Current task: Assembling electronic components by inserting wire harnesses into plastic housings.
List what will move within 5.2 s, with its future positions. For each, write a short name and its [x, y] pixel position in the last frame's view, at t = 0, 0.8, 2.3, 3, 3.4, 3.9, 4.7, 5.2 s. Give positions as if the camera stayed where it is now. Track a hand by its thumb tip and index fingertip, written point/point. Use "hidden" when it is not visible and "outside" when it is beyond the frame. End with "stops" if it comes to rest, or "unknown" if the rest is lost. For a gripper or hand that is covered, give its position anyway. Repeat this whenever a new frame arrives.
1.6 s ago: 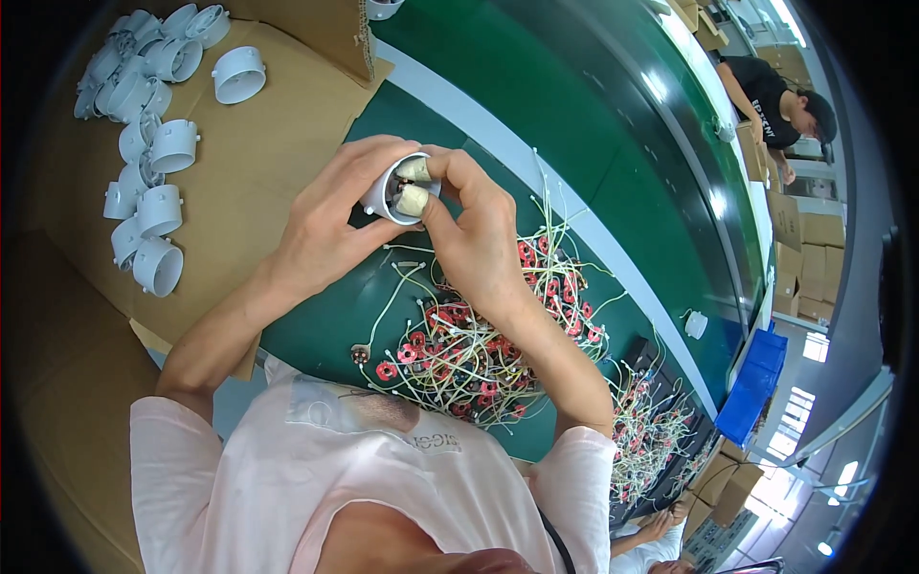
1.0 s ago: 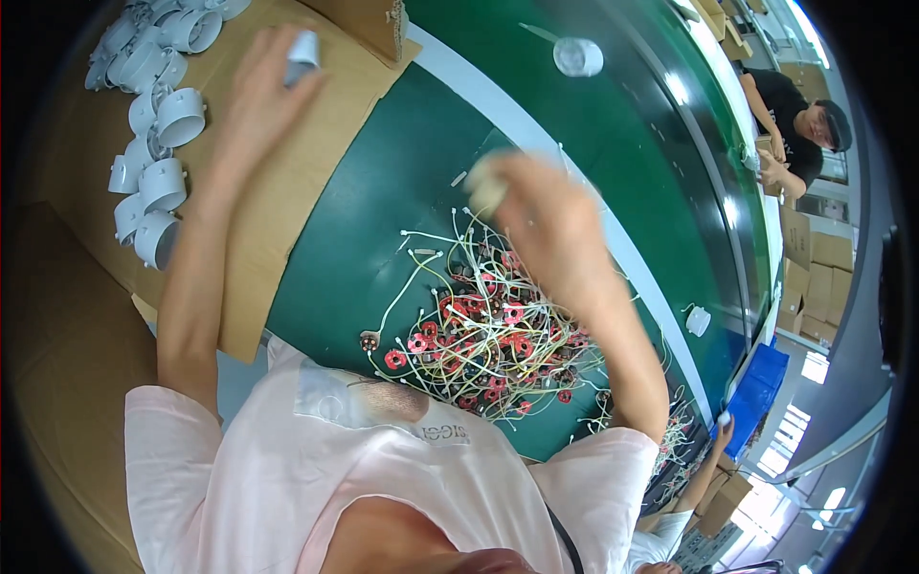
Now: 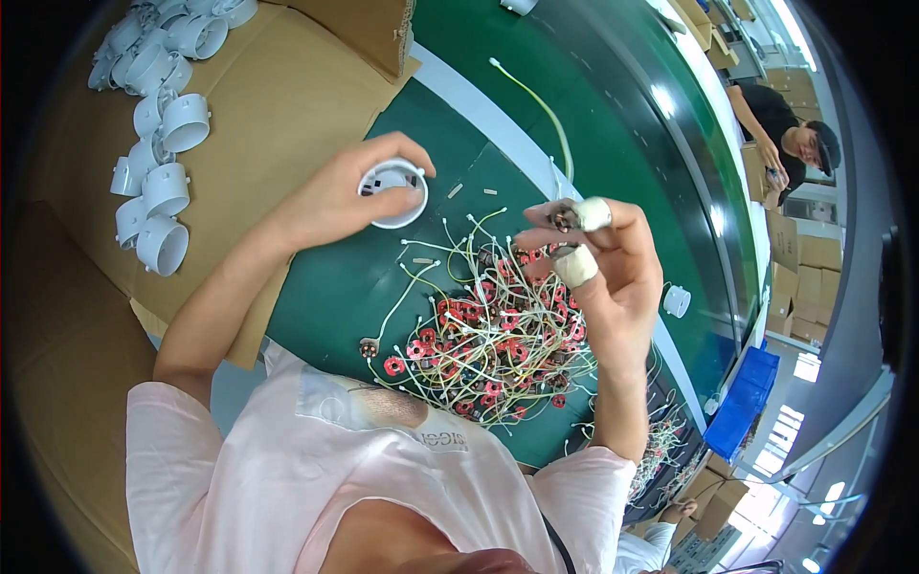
white plastic housing: [393, 192] [370, 170] [393, 178] [416, 144] [391, 23] [391, 23] hidden hidden
coil with wire harness: [564, 217] [471, 190] [401, 182] [442, 147] [446, 43] hidden hidden hidden
left hand: [409, 217]/[426, 170] [370, 226]/[406, 156] [400, 224]/[422, 156] [419, 193]/[426, 126] [266, 76]/[232, 32] [85, 157]/[96, 139] [104, 62]/[117, 58] [128, 22]/[151, 15]
right hand: [560, 245]/[569, 200] [494, 225]/[500, 195] [426, 215]/[420, 185] [458, 168]/[459, 148] [368, 175]/[331, 150] [265, 263]/[229, 244] [259, 238]/[226, 211] [264, 252]/[226, 222]

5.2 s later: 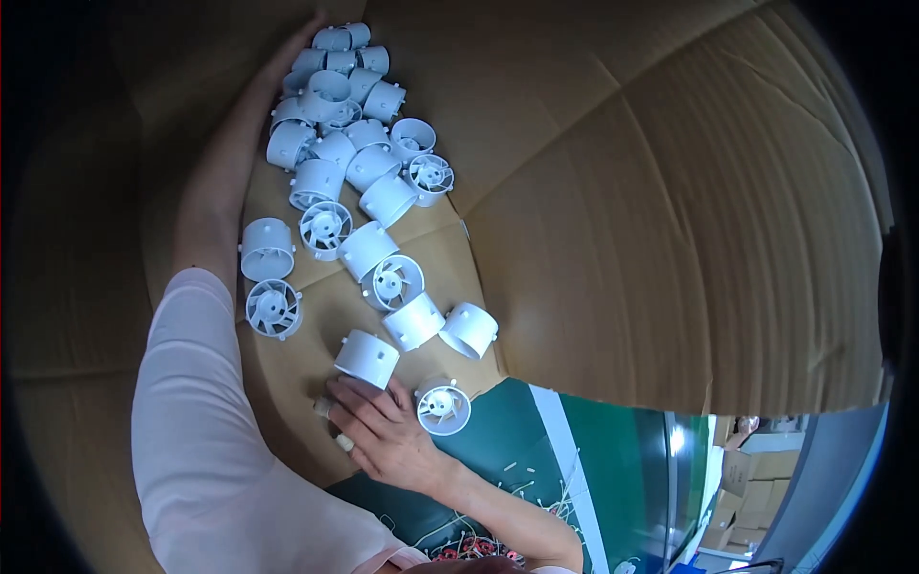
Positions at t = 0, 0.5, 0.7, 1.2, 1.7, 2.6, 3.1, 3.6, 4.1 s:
white plastic housing: [414, 321] [430, 330] [459, 377] [516, 465] [519, 468] [518, 486] [544, 470] [534, 460] [530, 473]
coil with wire harness: hidden hidden hidden hidden hidden [585, 504] [574, 516] [563, 528] [551, 540]
white plastic housing: [273, 309] [302, 355] [332, 407] [412, 501] [426, 520] [457, 561] stops
white plastic housing: [326, 228] [339, 295] [350, 360] [403, 489] [439, 515] stops
white plastic housing: [267, 248] [280, 296] [281, 345] [308, 481] hidden hidden hidden hidden hidden
white plastic housing: [290, 143] [288, 202] [287, 241] [346, 355] [339, 386] [403, 497] stops
white plastic housing: hidden [304, 151] [310, 196] [367, 304] [361, 342] [432, 467] stops
white plastic housing: [316, 184] [332, 218] [342, 250] [400, 358] [405, 382] [477, 502] stops
white plastic housing: hidden [356, 188] [373, 225] [427, 328] [434, 358] [491, 467] stops
white plastic housing: hidden [390, 170] [407, 209] [469, 321] [475, 355] [529, 461] stops
white plastic housing: [388, 199] [442, 235] [470, 283] [526, 386] [536, 396] stops
white plastic housing: [468, 330] [482, 329] [501, 331] [551, 417] [558, 434] stops
white plastic housing: [393, 281] [435, 286] [450, 334] [509, 434] [531, 430] stops
white plastic housing: [327, 95] [351, 130] [374, 162] [459, 266] [457, 298] [485, 422] stops
white plastic housing: [428, 178] [451, 193] [466, 227] [505, 306] [502, 311] [535, 406] stops
white plastic housing: [412, 139] [426, 153] [442, 184] [489, 261] [487, 265] [532, 364] stops
white plastic housing: hidden [309, 103] [322, 144] [405, 269] [403, 312] [428, 421] stops
white plastic housing: [366, 359] [368, 344] [401, 394] [474, 484] [488, 514] stops
white plastic housing: [442, 408] [442, 408] [469, 430] [514, 484] [512, 483] [512, 483] [522, 485] [513, 503] [527, 529]
white plastic housing: [368, 250] [392, 282] [401, 326] [462, 450] [481, 466] stops
white plastic housing: [372, 168] [401, 211] [427, 252] [483, 390] [510, 441] stops
white plastic housing: hidden hidden hidden hidden [421, 252] [482, 365] stops
left hand: [324, 15]/[344, 32] [362, 57]/[377, 76] [359, 71]/[368, 87] [380, 145]/[383, 145] [396, 176]/[392, 159] [522, 517]/[556, 485] [562, 530]/[571, 488] [546, 518]/[567, 460] [538, 529]/[566, 474]
right hand: [353, 444]/[333, 406] [342, 436]/[316, 399] [359, 453]/[338, 423] [444, 541]/[441, 517] [359, 532]/[343, 517] [578, 514]/[588, 494] [515, 510]/[529, 492] [508, 525]/[517, 512] [542, 544]/[553, 532]

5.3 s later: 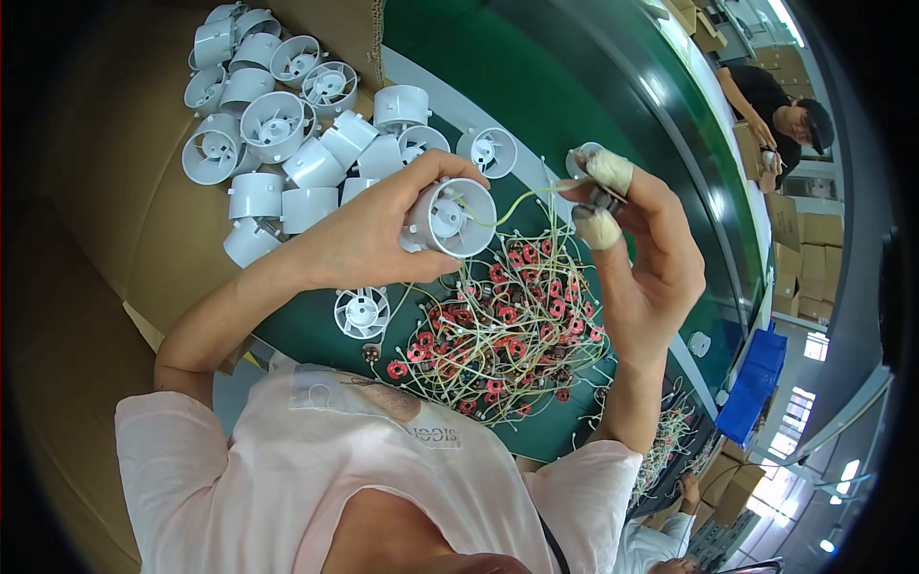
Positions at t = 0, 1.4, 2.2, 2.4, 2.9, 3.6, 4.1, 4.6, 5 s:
white plastic housing: [454, 218] [446, 212] [452, 213] [436, 222] [457, 224] [459, 241] [466, 237] [470, 234] [488, 234]
coil with wire harness: [603, 198] [541, 207] [460, 230] [480, 228] [550, 214] [481, 248] [475, 237] [481, 232] [491, 234]
left hand: [448, 273]/[478, 183] [445, 261]/[471, 175] [444, 256]/[486, 170] [440, 263]/[485, 180] [452, 270]/[482, 185] [456, 267]/[490, 194] [454, 261]/[488, 192] [455, 259]/[490, 188] [465, 259]/[503, 184]
right hand: [590, 205]/[599, 154] [539, 214]/[536, 177] [470, 237]/[467, 203] [469, 255]/[458, 214] [552, 215]/[541, 179] [475, 256]/[480, 226] [471, 248]/[481, 217] [473, 238]/[481, 213] [491, 242]/[499, 212]

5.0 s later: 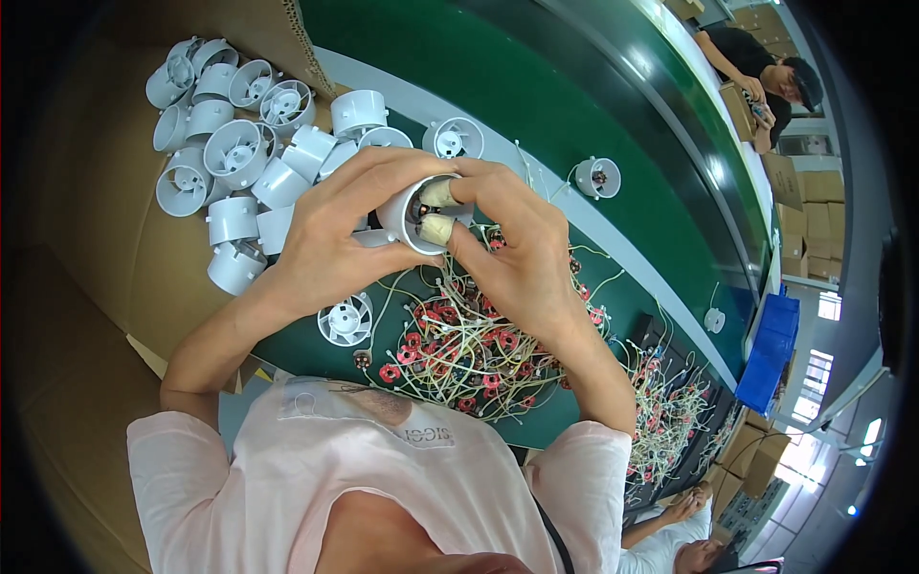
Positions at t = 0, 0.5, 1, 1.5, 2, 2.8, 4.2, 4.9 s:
white plastic housing: [427, 214] [434, 205] [499, 83] [462, 62] [462, 62] [462, 62] [462, 62] hidden
white plastic housing: hidden hidden [424, 186] [435, 222] [418, 206] [412, 220] [412, 203] [412, 206]
coil with wire harness: [424, 211] [436, 202] [503, 84] [463, 62] [463, 62] [463, 62] hidden hidden
coil with wire harness: hidden hidden hidden hidden [558, 267] [637, 230] [527, 203] [540, 265]
left hand: [425, 248]/[446, 164] [435, 243]/[453, 153] [415, 261]/[446, 217] [423, 263]/[442, 189] [415, 255]/[434, 162] [409, 290]/[438, 191] [422, 257]/[420, 158] [418, 257]/[428, 161]
right hand: [450, 227]/[450, 194] [461, 204]/[458, 174] [525, 90]/[527, 76] [487, 273]/[482, 257] [553, 277]/[553, 251] [643, 252]/[654, 188] [505, 216]/[531, 173] [505, 282]/[538, 252]

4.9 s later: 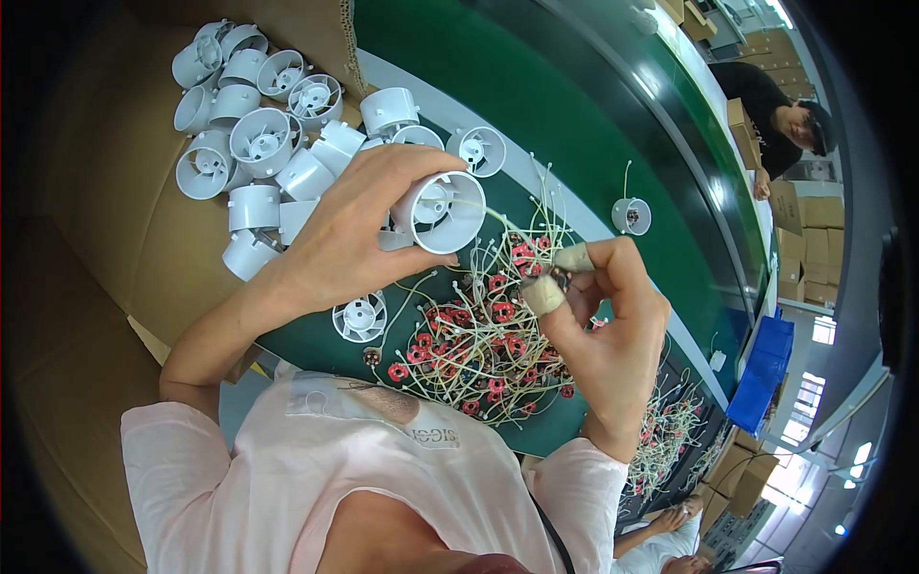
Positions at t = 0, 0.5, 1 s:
white plastic housing: [441, 211] [453, 234] [453, 234]
coil with wire harness: [560, 278] [541, 254] [492, 243]
left hand: [441, 261]/[462, 168] [448, 281]/[479, 195] [439, 278]/[474, 186]
right hand: [526, 292]/[560, 266] [532, 259]/[549, 226] [497, 257]/[498, 218]

